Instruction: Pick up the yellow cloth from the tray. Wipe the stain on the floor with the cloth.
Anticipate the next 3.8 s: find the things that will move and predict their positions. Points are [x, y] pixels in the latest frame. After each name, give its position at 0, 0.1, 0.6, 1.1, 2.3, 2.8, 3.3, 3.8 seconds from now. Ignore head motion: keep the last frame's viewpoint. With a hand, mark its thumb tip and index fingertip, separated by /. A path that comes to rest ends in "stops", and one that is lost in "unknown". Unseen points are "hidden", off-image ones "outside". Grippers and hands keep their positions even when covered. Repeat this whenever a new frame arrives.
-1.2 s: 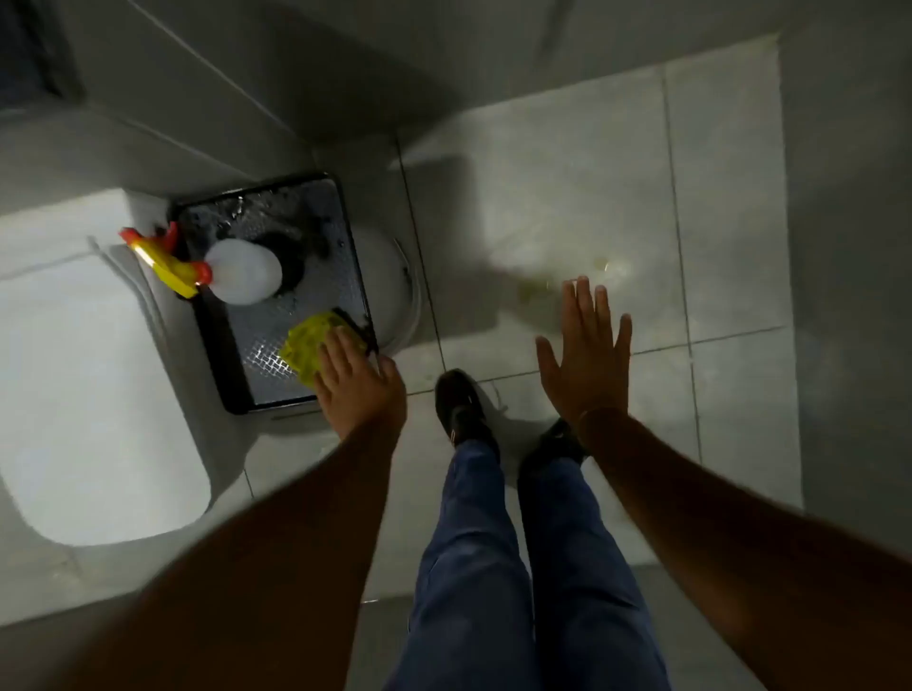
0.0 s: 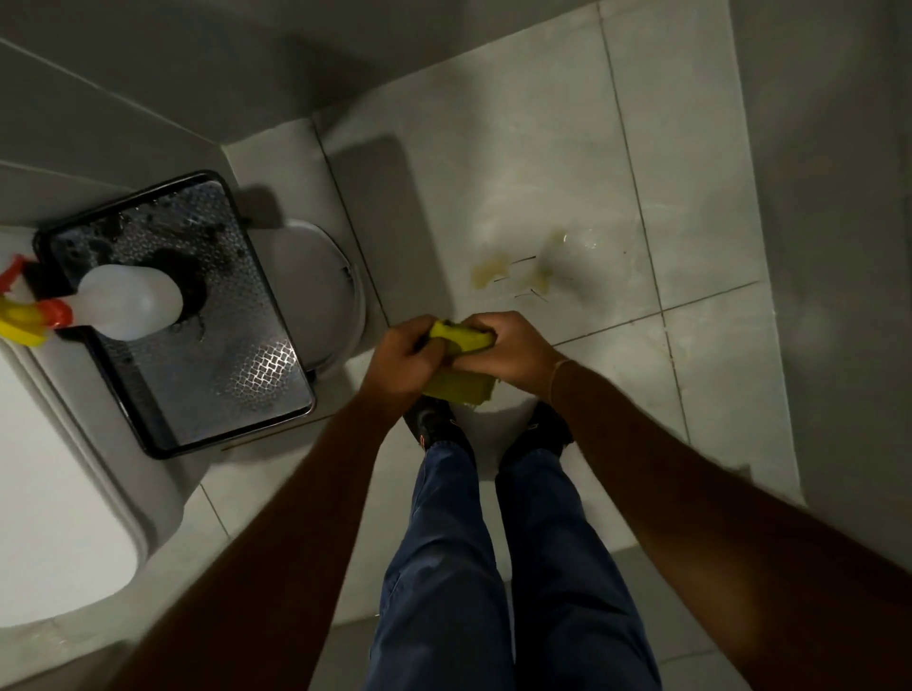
yellow cloth: [459, 362] [484, 351] [575, 295] [521, 307] [503, 321] [476, 294] [504, 267] [526, 261]
left hand: [441, 344]/[453, 344] [467, 333]/[472, 323] [462, 309]/[441, 279] [452, 299]/[435, 268] [453, 304]/[445, 276] [443, 306]/[432, 281] [437, 308]/[423, 284] [435, 313]/[410, 278]
right hand: [452, 360]/[450, 345] [477, 343]/[492, 349] [572, 283]/[571, 287] [524, 330]/[509, 301] [510, 335]/[488, 321] [478, 320]/[455, 290] [494, 292]/[483, 259] [518, 284]/[507, 252]

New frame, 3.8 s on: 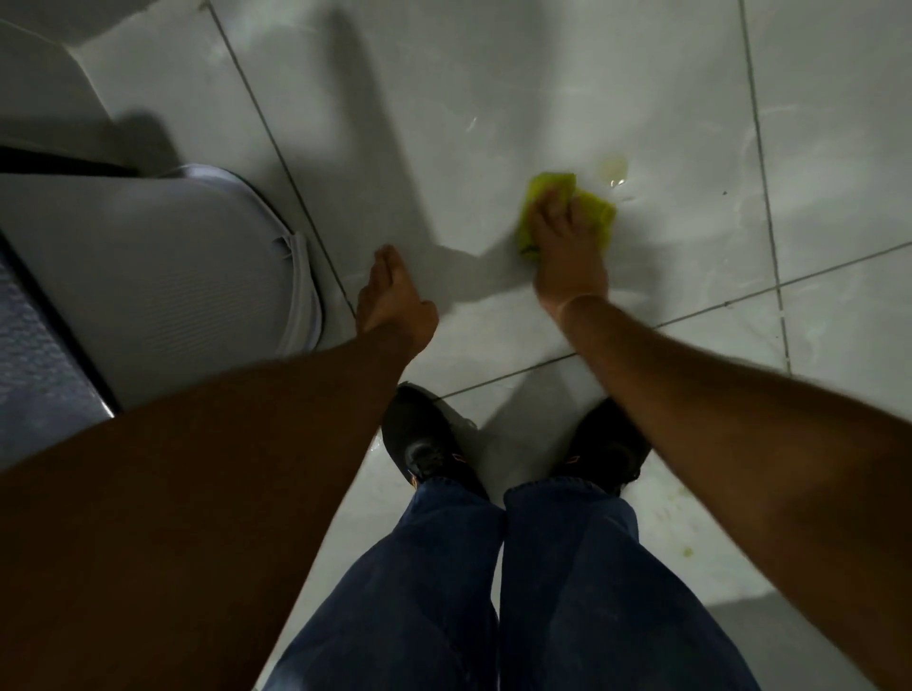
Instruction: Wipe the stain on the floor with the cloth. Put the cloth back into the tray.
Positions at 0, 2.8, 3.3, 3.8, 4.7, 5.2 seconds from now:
yellow cloth: [566, 215] [671, 117] [639, 255] [519, 239] [194, 398] outside
left hand: [424, 305]/[383, 251] [446, 282]/[420, 253] [433, 283]/[419, 258] [434, 272]/[412, 240] [81, 534]/outside outside
right hand: [553, 254]/[534, 201] [636, 162]/[655, 103] [644, 287]/[618, 259] [523, 269]/[501, 223] [204, 409]/[129, 386] outside

